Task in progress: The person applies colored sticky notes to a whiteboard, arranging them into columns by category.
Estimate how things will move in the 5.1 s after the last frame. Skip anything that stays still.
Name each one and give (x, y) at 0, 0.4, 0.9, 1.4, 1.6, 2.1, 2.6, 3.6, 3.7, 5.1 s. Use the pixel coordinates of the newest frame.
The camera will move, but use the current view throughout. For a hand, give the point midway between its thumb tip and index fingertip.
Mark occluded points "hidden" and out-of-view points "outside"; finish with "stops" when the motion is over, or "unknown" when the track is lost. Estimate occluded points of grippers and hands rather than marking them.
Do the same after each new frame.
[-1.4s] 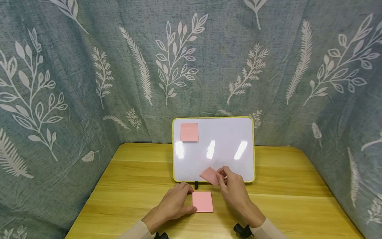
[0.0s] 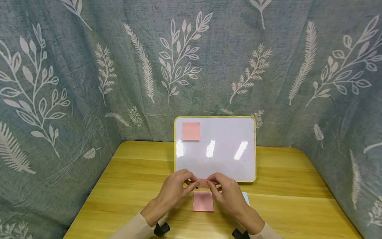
pink square sticky note: (203, 183) (203, 180) (201, 175) (202, 175) (202, 171) (202, 162) (194, 155) stops
left hand: (202, 182) (199, 179) (199, 178) (199, 178) (198, 173) (187, 155) (183, 142) (184, 139) stops
right hand: (211, 180) (214, 177) (214, 177) (214, 178) (215, 175) (213, 167) (205, 160) (202, 157) stops

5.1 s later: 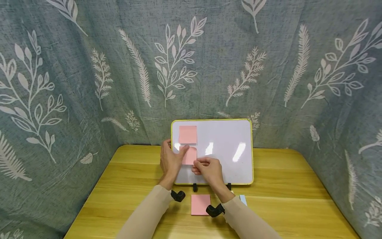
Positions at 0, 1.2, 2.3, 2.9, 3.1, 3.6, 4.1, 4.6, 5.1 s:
left hand: (184, 142) (184, 141) (180, 147) (184, 158) (187, 165) (198, 189) (199, 203) stops
right hand: (198, 160) (199, 162) (207, 175) (208, 186) (207, 192) (206, 201) stops

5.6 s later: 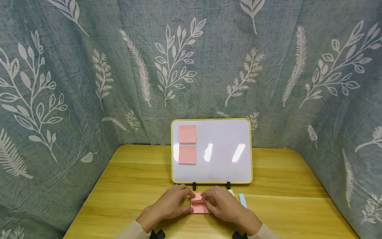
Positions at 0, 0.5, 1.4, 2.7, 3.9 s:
pink square sticky note: (199, 199) (199, 197) (200, 193) (203, 185) (206, 179)
right hand: (206, 198) (207, 194) (210, 190) (214, 184) (216, 179)

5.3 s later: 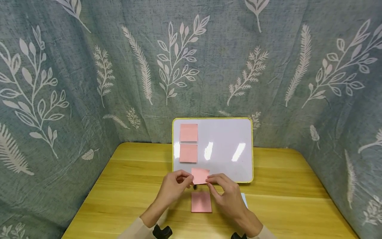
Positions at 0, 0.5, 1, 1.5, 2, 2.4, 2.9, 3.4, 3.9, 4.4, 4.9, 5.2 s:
pink square sticky note: (201, 176) (199, 177) (196, 176) (193, 175) (189, 173) stops
left hand: (198, 175) (196, 175) (192, 174) (187, 170) (180, 160) (184, 159) (185, 160) stops
right hand: (211, 180) (212, 179) (208, 177) (204, 176) (200, 174) stops

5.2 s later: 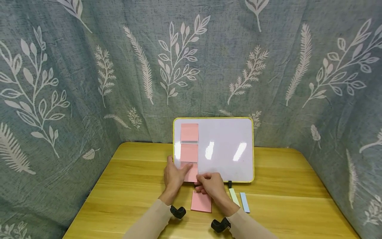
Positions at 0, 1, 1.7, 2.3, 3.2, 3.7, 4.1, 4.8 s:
left hand: (189, 159) (184, 158) (181, 158) (186, 160) (226, 189) (230, 191) (231, 193) (231, 194)
right hand: (201, 174) (210, 173) (220, 176) (233, 187) (237, 194) (237, 196) (235, 199) (235, 200)

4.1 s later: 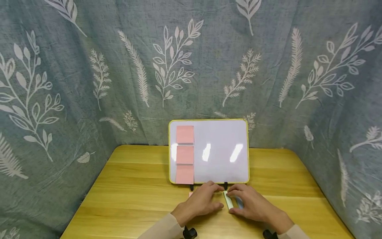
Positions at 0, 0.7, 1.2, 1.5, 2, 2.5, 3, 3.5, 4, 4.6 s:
right hand: (230, 200) (231, 201) (229, 201) (229, 201) (230, 200) (231, 195) (231, 193) (231, 193) (232, 191) (228, 192)

